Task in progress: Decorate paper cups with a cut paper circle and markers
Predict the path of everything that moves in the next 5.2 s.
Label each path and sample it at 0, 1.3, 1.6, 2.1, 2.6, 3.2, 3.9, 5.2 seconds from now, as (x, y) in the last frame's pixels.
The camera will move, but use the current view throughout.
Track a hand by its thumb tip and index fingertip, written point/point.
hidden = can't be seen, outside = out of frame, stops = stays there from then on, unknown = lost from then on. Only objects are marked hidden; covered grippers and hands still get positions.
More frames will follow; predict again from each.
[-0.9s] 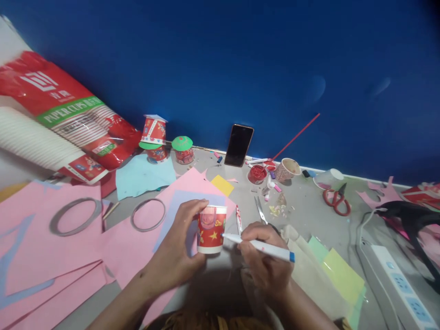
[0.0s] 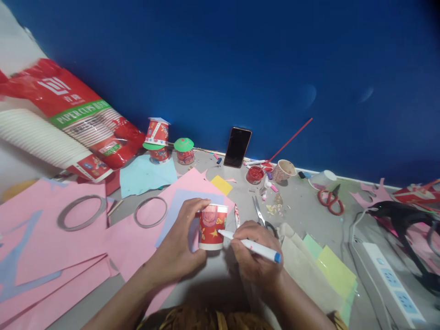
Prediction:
white marker with blue end: (250, 246) (251, 248) (249, 252) (250, 252) (253, 250) (258, 248) (258, 248) (249, 261)
right hand: (237, 237)/(234, 244) (237, 241)/(232, 249) (234, 246)/(230, 255) (234, 247)/(231, 255) (238, 241)/(235, 251) (242, 239)/(239, 250) (242, 241)/(239, 251) (231, 256)/(229, 262)

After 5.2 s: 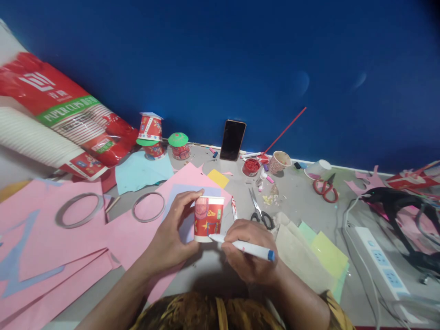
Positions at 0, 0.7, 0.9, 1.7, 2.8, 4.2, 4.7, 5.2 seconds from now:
white marker with blue end: (243, 247) (249, 241) (256, 235) (250, 237) (253, 235) (253, 235) (254, 233) (244, 239)
right hand: (226, 243)/(223, 249) (234, 234)/(234, 245) (240, 229)/(239, 238) (236, 231)/(235, 242) (238, 227)/(235, 239) (236, 229)/(234, 237) (237, 227)/(236, 234) (228, 233)/(225, 238)

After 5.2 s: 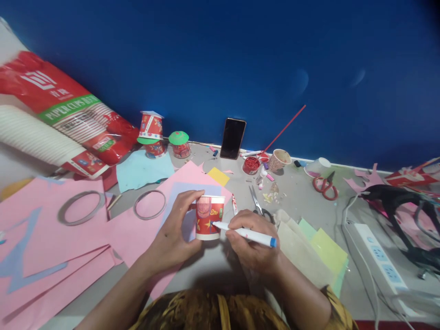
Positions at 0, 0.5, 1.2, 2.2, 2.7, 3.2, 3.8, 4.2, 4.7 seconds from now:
red patterned paper cup: (209, 217) (210, 218) (208, 218) hidden hidden (207, 207) (218, 200) (222, 204) (222, 206)
white marker with blue end: (245, 234) (244, 233) (241, 238) hidden hidden (253, 205) (283, 230) (265, 241) (261, 237)

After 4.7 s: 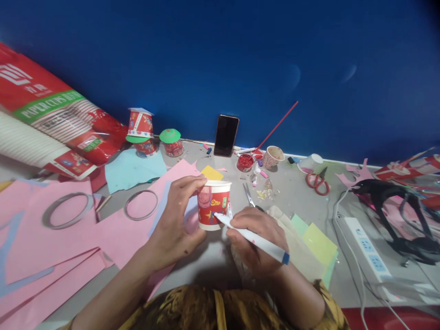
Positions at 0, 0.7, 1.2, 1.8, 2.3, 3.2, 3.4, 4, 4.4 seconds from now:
white marker with blue end: (250, 236) (251, 238) (255, 237) (256, 234) (260, 230) (255, 233) stops
left hand: (200, 217)/(210, 183) (199, 220)/(211, 184) (199, 221)/(209, 185) (200, 222)/(207, 184) (199, 223)/(205, 183) (198, 221)/(204, 183) stops
right hand: (231, 227)/(228, 228) (233, 229)/(230, 234) (237, 227)/(233, 231) (239, 223)/(234, 230) (243, 218)/(238, 228) (239, 224)/(236, 235) (238, 229)/(233, 238) (239, 228)/(234, 239) (240, 225)/(236, 237)

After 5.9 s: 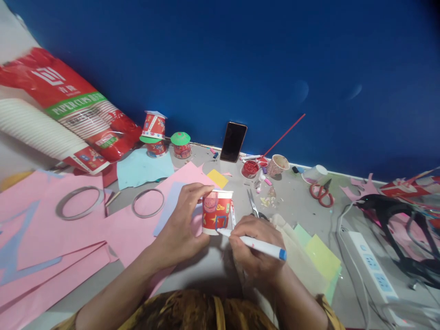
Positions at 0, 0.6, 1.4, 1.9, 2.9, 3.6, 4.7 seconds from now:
white marker with blue end: (250, 242) (252, 243) (258, 239) (252, 243) (256, 241) (268, 232) (258, 236)
right hand: (236, 232)/(231, 243) (236, 232)/(230, 241) (242, 225)/(239, 237) (235, 232)/(231, 241) (240, 228)/(236, 239) (251, 221)/(248, 232) (241, 225)/(237, 237)

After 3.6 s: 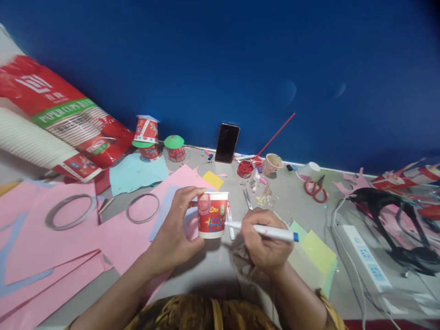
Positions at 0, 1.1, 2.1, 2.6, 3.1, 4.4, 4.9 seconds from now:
red patterned paper cup: (212, 214) (212, 215) (213, 216) (213, 217) (215, 217) (216, 199) (218, 196)
white marker with blue end: (261, 230) (251, 234) (251, 236) (253, 233) (267, 202) (245, 217) (241, 217)
left hand: (198, 229)/(208, 193) (199, 228)/(208, 194) (198, 230)/(208, 193) (199, 229)/(208, 194) (210, 238)/(210, 192) (224, 217)/(212, 179) (219, 217)/(208, 175)
right hand: (245, 220)/(242, 231) (235, 225)/(232, 237) (234, 227)/(233, 240) (237, 224)/(233, 235) (261, 196)/(253, 195) (237, 207)/(235, 204) (235, 207)/(229, 209)

